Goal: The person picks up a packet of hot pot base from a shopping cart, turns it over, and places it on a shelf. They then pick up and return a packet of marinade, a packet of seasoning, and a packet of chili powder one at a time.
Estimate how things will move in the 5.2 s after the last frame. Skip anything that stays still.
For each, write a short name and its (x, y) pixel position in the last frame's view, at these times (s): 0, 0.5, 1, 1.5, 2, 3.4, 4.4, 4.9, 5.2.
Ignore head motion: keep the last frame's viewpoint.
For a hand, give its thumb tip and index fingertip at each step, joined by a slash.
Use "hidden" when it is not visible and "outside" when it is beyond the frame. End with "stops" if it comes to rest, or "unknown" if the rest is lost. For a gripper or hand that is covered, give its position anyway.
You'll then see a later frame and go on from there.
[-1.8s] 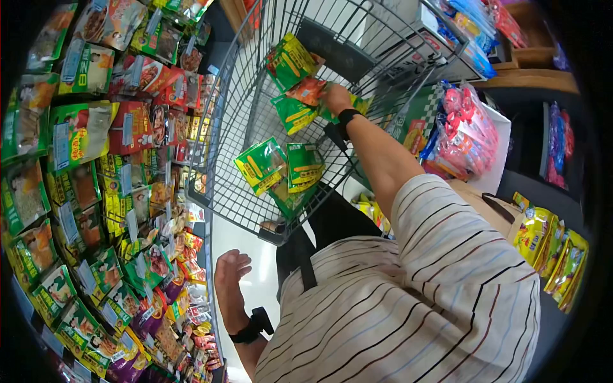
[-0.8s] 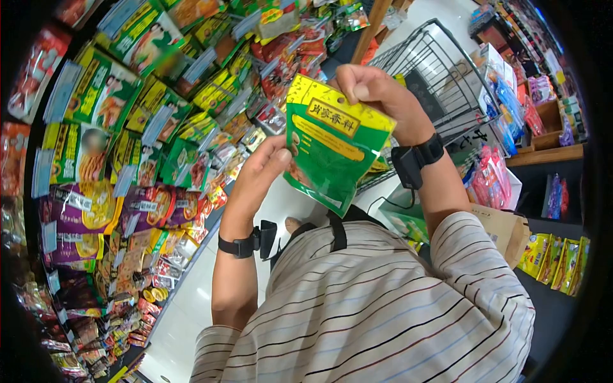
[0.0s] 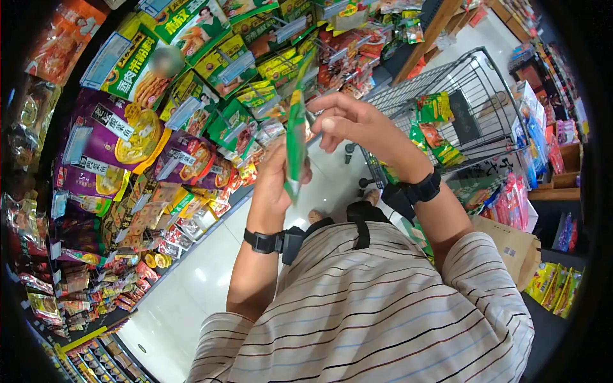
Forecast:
green and yellow beef and mutton stew seasoning packet: (297, 129) (280, 142) (327, 144) (338, 152) (369, 199) (409, 213) (405, 213) (367, 193) (343, 181)
left hand: (283, 139)/(303, 135) (293, 158)/(330, 163) (275, 168)/(297, 154) (323, 179)/(328, 162) (357, 226)/(352, 210) (382, 235)/(388, 227) (389, 229)/(392, 228) (353, 201)/(356, 199) (334, 187)/(334, 183)
right hand: (327, 118)/(314, 110) (330, 122)/(316, 117) (365, 127)/(350, 123) (370, 172)/(354, 156) (392, 216)/(373, 204) (427, 215)/(408, 207) (420, 218)/(404, 215) (383, 198)/(372, 200) (358, 183)/(348, 186)

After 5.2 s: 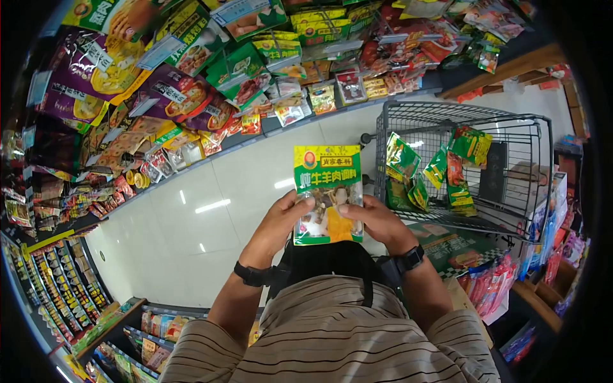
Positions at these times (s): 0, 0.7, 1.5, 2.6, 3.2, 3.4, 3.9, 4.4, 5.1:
green and yellow beef and mutton stew seasoning packet: (328, 194) (339, 183) (345, 209) (318, 206) (287, 148) (278, 113) (287, 90) (284, 120) (283, 98)
left hand: (312, 199)/(317, 191) (325, 189)/(329, 181) (330, 224)/(335, 210) (303, 226)/(304, 210) (272, 148)/(278, 147) (266, 114)/(271, 113) (276, 87)/(279, 86) (275, 121)/(277, 117) (271, 101)/(273, 96)
right hand: (343, 206)/(332, 201) (354, 201)/(344, 195) (360, 233)/(349, 226) (329, 225)/(323, 218) (319, 164)/(315, 166) (326, 166)/(321, 169) (327, 156)/(322, 162) (331, 119)/(327, 124) (315, 78)/(313, 77)

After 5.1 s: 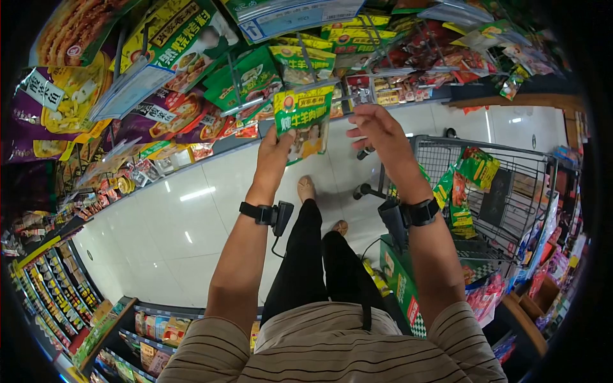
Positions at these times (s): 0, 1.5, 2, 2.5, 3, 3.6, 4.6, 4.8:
green and yellow beef and mutton stew seasoning packet: (303, 123) (310, 102) (308, 101) (306, 95) (296, 67) stops
left hand: (294, 133)/(293, 123) (297, 97)/(298, 92) (295, 98)/(299, 96) (292, 96)/(297, 94) (287, 100)/(279, 92) (348, 182)/(341, 176) (395, 184)/(376, 179) (393, 185)/(376, 182)
right hand: (362, 120)/(356, 113) (352, 103)/(342, 102) (339, 63)/(329, 71) (325, 61)/(316, 69) (322, 49)/(315, 52) (409, 177)/(395, 173) (497, 189)/(491, 187) (490, 186)/(485, 185)

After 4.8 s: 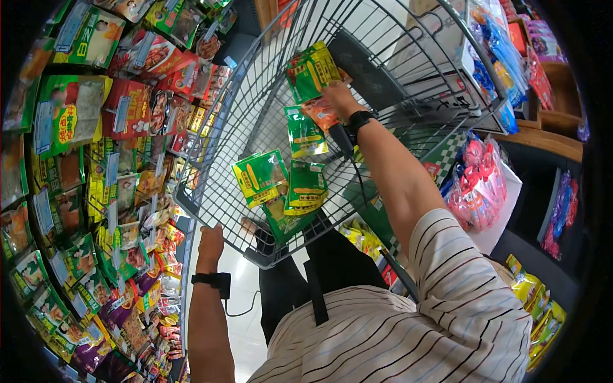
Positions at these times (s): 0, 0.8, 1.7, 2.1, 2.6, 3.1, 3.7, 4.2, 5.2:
green and yellow chili powder packet: (312, 72) (306, 82) (157, 296) (138, 330) (141, 356) (140, 350) (135, 340) (128, 346) (150, 350)
left hand: (219, 224)/(210, 233) (217, 223)/(207, 231) (209, 281)/(178, 255) (155, 349)/(154, 331) (161, 376)/(154, 359) (156, 364)/(150, 351) (144, 357)/(149, 349) (138, 359)/(135, 344) (155, 361)/(153, 351)
right hand: (321, 88)/(322, 90) (317, 95)/(323, 94) (172, 319)/(175, 314) (147, 354)/(145, 340) (160, 378)/(154, 366) (152, 370)/(150, 361) (146, 353)/(147, 345) (137, 364)/(135, 357) (159, 363)/(158, 355)

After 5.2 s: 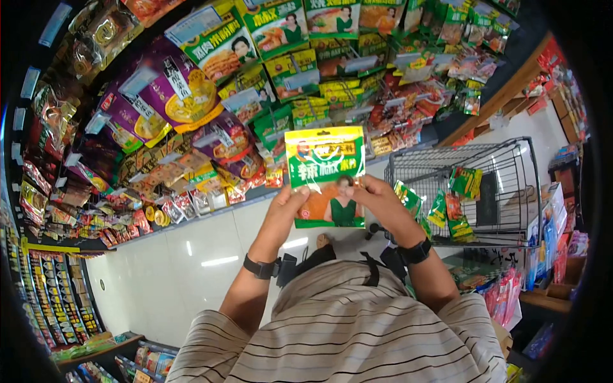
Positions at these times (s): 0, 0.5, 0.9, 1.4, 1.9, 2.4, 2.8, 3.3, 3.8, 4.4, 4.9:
green and yellow chili powder packet: (327, 177) (379, 221) (399, 239) (395, 234) (386, 234) (391, 234) (397, 233) (415, 206) (420, 214) (426, 219) (430, 217)
left hand: (306, 190)/(312, 185) (359, 232)/(361, 225) (384, 243)/(386, 241) (382, 239)/(381, 236) (369, 240)/(370, 238) (376, 239)/(376, 237) (386, 239)/(387, 238) (413, 217)/(411, 219) (415, 226)/(410, 224) stops
right hand: (349, 189)/(343, 187) (401, 231)/(392, 226) (414, 244)/(408, 241) (413, 239)/(405, 236) (406, 238)/(398, 236) (409, 238)/(400, 233) (415, 235)/(406, 234) (436, 226)/(436, 227) (430, 229)/(432, 230) (430, 229)/(437, 222) (432, 226)/(447, 208)

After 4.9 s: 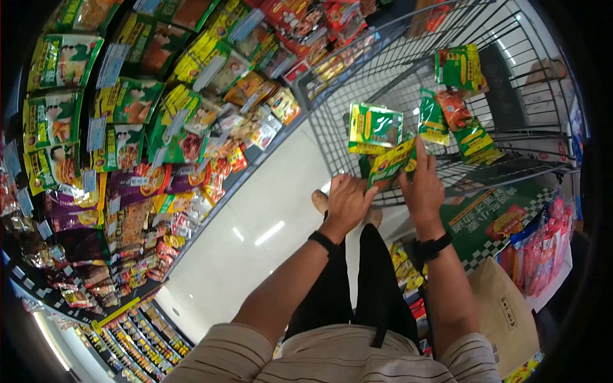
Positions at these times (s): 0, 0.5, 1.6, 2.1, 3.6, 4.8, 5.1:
green and yellow chili powder packet: (393, 164) (391, 159) (380, 170) (382, 164) (382, 170) stops
right hand: (404, 174)/(421, 138) (401, 175)/(408, 141) (389, 184)/(400, 169) (390, 181)/(402, 159) (394, 179)/(404, 172) (398, 180)/(408, 175) (398, 179)/(409, 161)

